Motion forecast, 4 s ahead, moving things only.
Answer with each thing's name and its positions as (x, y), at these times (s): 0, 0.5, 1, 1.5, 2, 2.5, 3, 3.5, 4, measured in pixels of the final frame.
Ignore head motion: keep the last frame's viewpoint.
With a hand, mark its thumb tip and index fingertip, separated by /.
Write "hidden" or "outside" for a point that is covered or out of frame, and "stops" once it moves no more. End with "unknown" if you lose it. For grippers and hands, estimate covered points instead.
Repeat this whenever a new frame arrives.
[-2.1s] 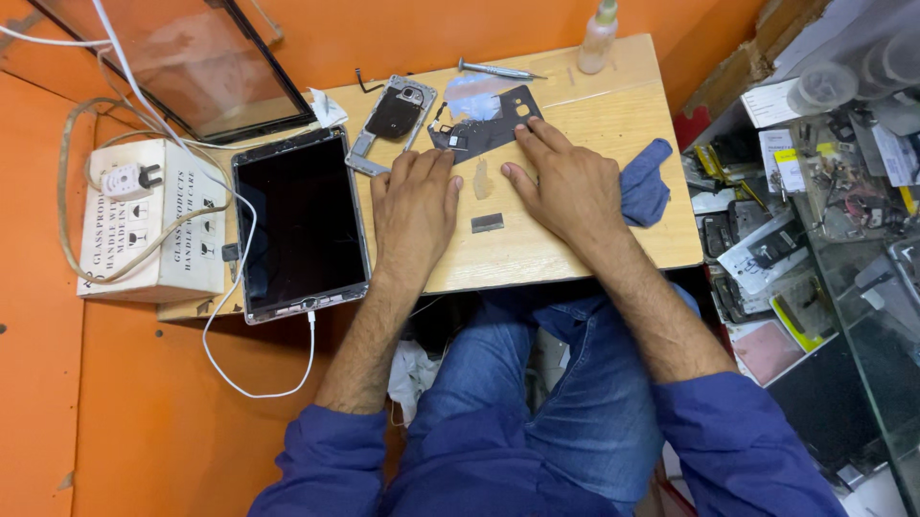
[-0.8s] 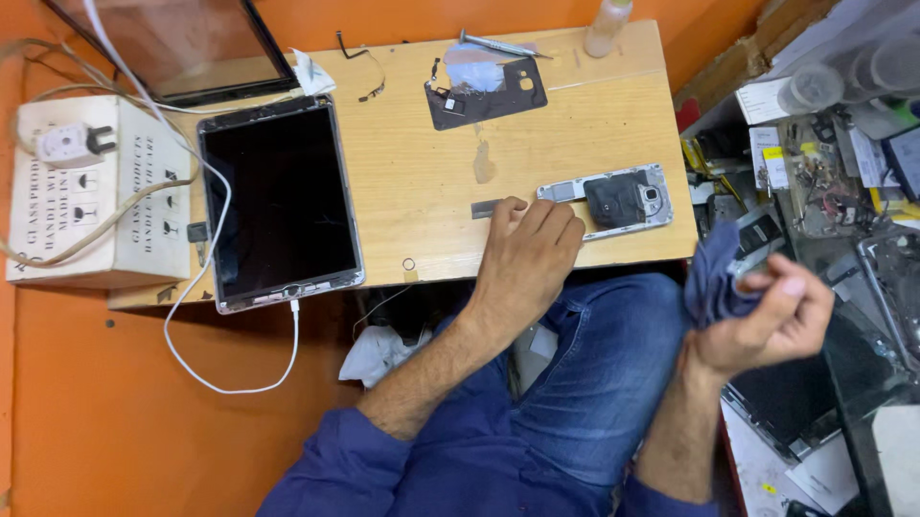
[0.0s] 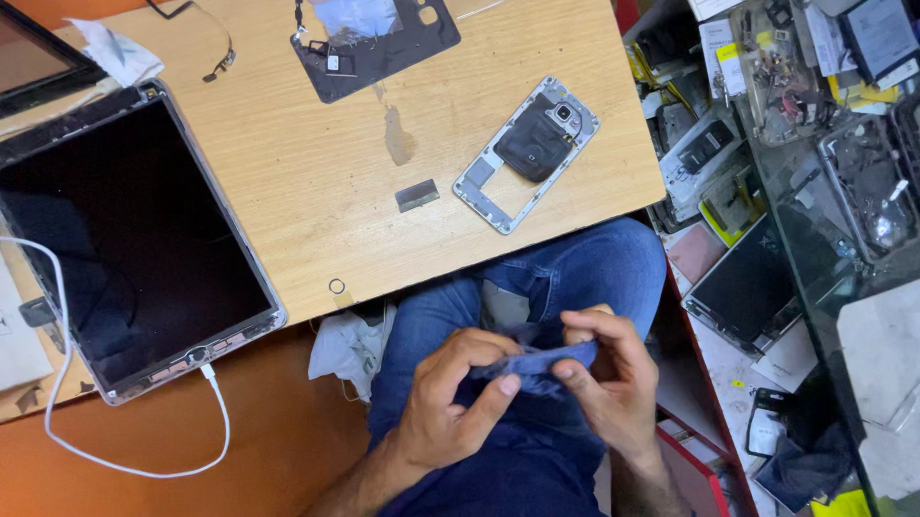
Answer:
silver phone midframe with black coil: (526, 155) (526, 155) (528, 152) (527, 151) (546, 175) (539, 175) (549, 158) stops
blue cloth: (535, 368) (605, 336) (599, 234) (586, 188) (574, 210) (566, 206) (638, 211) (633, 195) (520, 221)
left hand: (518, 381)/(504, 367) (500, 330)/(497, 310) (522, 223)/(468, 148) (520, 214)/(470, 138) (540, 225)/(501, 150) (548, 238)/(498, 150) (511, 237)/(468, 179) stops
right hand: (557, 362)/(570, 317) (689, 300)/(661, 294) (617, 152)/(604, 124) (568, 120)/(531, 103) (569, 139)/(534, 112) (577, 146)/(567, 112) (512, 169)/(515, 153) (533, 234)/(509, 208) (519, 218)/(484, 186)

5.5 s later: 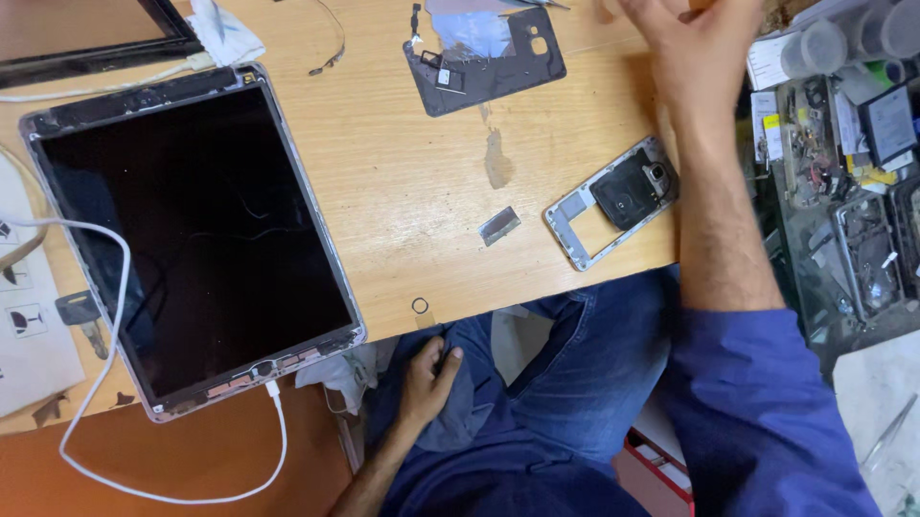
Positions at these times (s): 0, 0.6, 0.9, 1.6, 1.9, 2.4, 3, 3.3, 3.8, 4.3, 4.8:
silver phone midframe with black coil: (612, 203) (612, 203) (612, 203) (612, 203) (612, 203) (612, 203) (612, 203) (612, 203) (612, 203) (597, 177) (596, 173)
blue cloth: (460, 395) (465, 389) (467, 392) (463, 393) (465, 393) (460, 392) (452, 386) (454, 397) (546, 323) (407, 313) (408, 311)
small needle-tip squeeze bottle: hidden (669, 287) (665, 277) (666, 270) (674, 276) (726, 34) outside stops
small gray razor blade: (499, 225) (499, 225) (499, 225) (499, 225) (499, 225) (499, 225) (499, 225) (506, 279) (562, 203) (554, 191) (541, 196)
left hand: (457, 351)/(441, 366) (459, 338)/(455, 336) (460, 339)/(452, 343) (457, 339)/(452, 343) (457, 339)/(452, 343) (455, 335)/(445, 350) (451, 332)/(440, 348) (455, 337)/(444, 352) (560, 342)/(517, 344) (564, 258)/(518, 190) (558, 255)/(520, 186)
right hand: outside (655, 301)/(684, 259) (658, 281)/(672, 241) (666, 272)/(673, 239) (671, 285)/(680, 248) (701, 66)/(757, 11) (597, 129)/(606, 107) (518, 315)/(502, 284) (573, 213)/(571, 183) (557, 194)/(567, 176) (550, 199)/(555, 181)

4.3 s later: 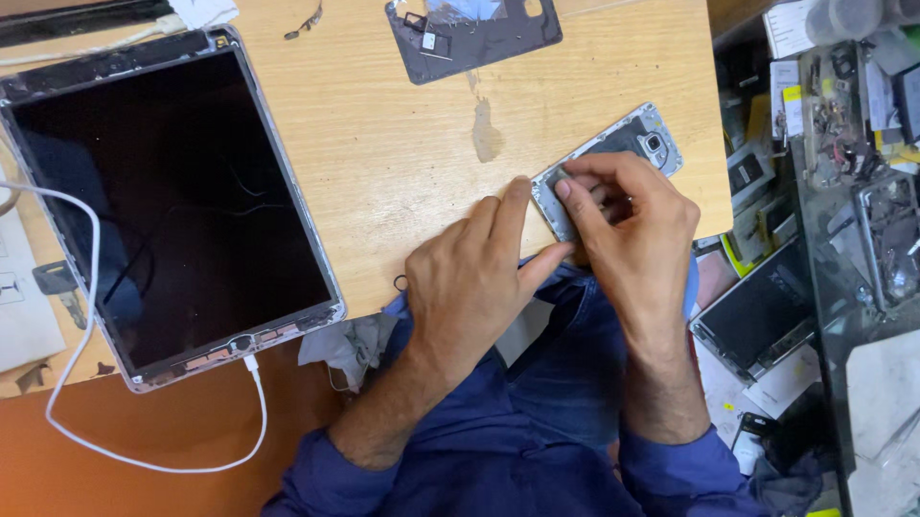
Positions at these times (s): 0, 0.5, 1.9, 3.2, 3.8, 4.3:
silver phone midframe with black coil: (605, 169) (604, 165) (610, 172) (634, 232) (637, 227) (602, 188)
blue cloth: (400, 306) (402, 303) (399, 300) (526, 356) (659, 347) (658, 287)
small gray razor blade: (559, 182) (546, 188) (552, 189) (550, 114) stops
left hand: (567, 254)/(520, 181) (561, 251)/(523, 176) (568, 253)/(525, 177) (597, 399)/(599, 373) (573, 291)/(542, 222) (566, 261)/(522, 181)
right hand: (562, 186)/(574, 167) (554, 190)/(561, 172) (559, 197)/(564, 176) (549, 433)/(591, 377) (671, 286)/(681, 283) (756, 257)/(730, 259)

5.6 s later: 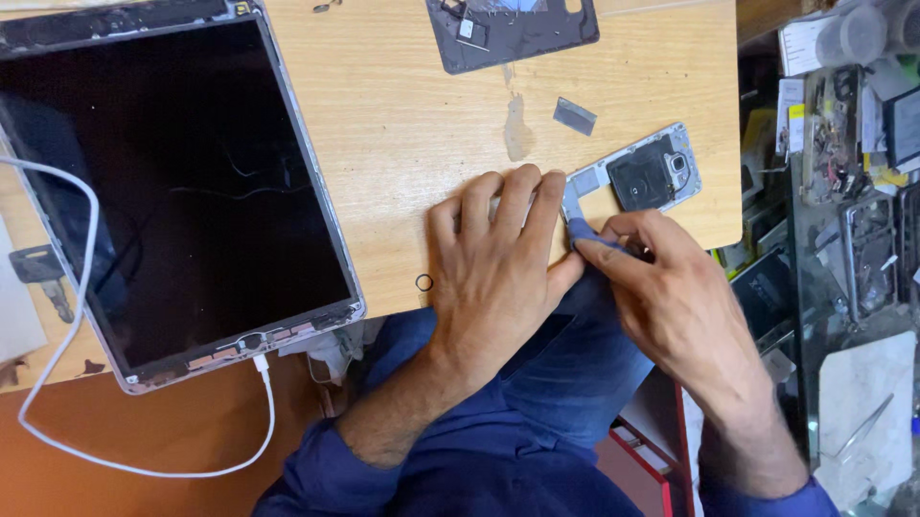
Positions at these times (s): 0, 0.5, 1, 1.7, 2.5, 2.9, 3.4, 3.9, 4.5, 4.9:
silver phone midframe with black coil: (628, 182) (637, 197) (640, 202) (639, 205) (646, 210) (649, 210) (646, 207) (652, 191) (654, 206) (649, 200)
blue cloth: (586, 240) (584, 268) (598, 261) (663, 243) (677, 281) (677, 292) (656, 296) (625, 299) (605, 296) (592, 314)
left hand: (578, 254)/(555, 174) (582, 266)/(562, 192) (588, 270)/(566, 197) (601, 268)/(567, 195) (603, 269)/(576, 211) (604, 271)/(574, 217) (605, 268)/(571, 222) (597, 273)/(577, 208) (585, 255)/(597, 195) (585, 254)/(588, 202)
right hand: (610, 269)/(570, 231) (605, 257)/(573, 226) (616, 233)/(591, 197) (711, 175)/(689, 147) (727, 240)/(719, 211) (723, 255)/(716, 228) (688, 260)/(683, 238) (654, 279)/(645, 255) (645, 288)/(637, 267) (616, 308)/(609, 281)

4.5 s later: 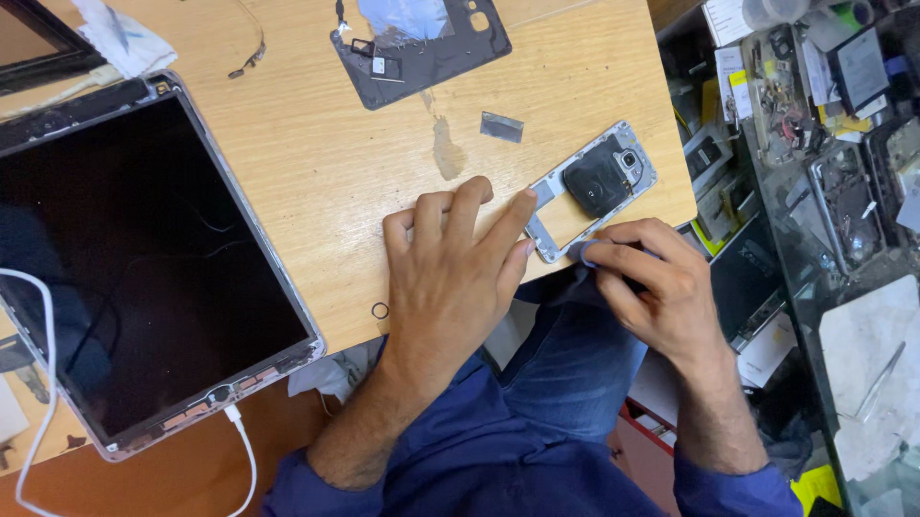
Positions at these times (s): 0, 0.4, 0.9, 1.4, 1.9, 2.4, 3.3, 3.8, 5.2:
silver phone midframe with black coil: (586, 191) (583, 186) (583, 190) (580, 177) (575, 177) (566, 174) (559, 170) (562, 172) (566, 181)
blue cloth: (566, 284) (554, 304) (563, 292) (556, 283) (563, 279) (563, 269) (557, 270) (561, 277) (552, 292)
right hand: (604, 270)/(591, 251) (577, 295)/(564, 269) (588, 302)/(577, 276) (581, 282)/(564, 254) (596, 275)/(572, 257) (578, 280)/(573, 260) (580, 270)/(559, 252) stops

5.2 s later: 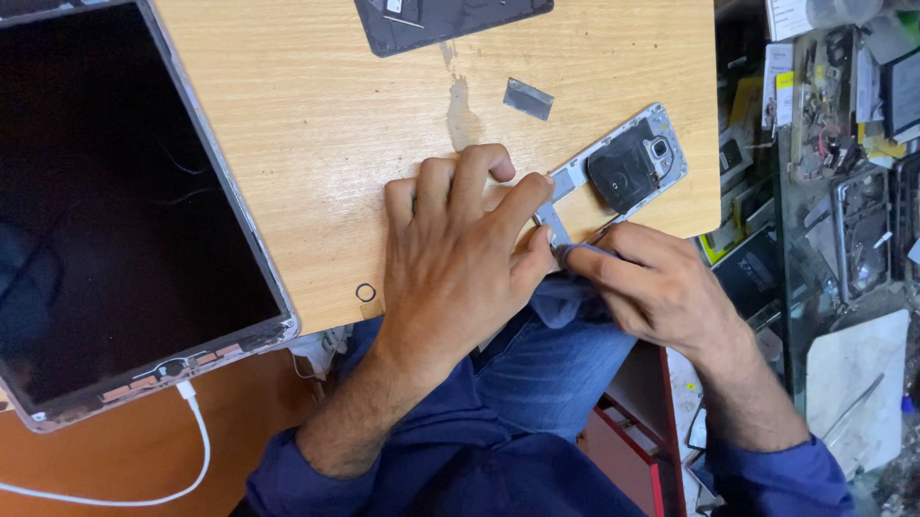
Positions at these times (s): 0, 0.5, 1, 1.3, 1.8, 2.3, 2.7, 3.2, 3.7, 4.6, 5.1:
silver phone midframe with black coil: (609, 180) (608, 186) (618, 191) (617, 193) (617, 193) (619, 199) (617, 198) (621, 196) (628, 185) (634, 209) (631, 231)
blue cloth: (561, 294) (560, 297) (553, 304) (658, 287) (637, 273) (668, 228) (671, 258) (667, 235) (700, 215) (680, 287) (649, 284)
left hand: (545, 240)/(547, 188) (544, 234)/(543, 194) (544, 239)/(549, 196) (531, 234)/(547, 183) (582, 277)/(557, 163) (583, 279)/(567, 173) (584, 275)/(567, 171) (585, 271)/(572, 165) (583, 262)/(574, 155) (588, 276)/(577, 178) (583, 288)/(578, 199)
right hand: (596, 280)/(576, 260) (596, 269)/(582, 248) (587, 300)/(583, 283) (743, 232)/(754, 223) (687, 232)/(694, 202) (698, 164)/(685, 117) (709, 206)/(697, 164) (691, 179)/(643, 141) (693, 151)/(653, 116) (712, 256)/(699, 225) (642, 290)/(634, 258)

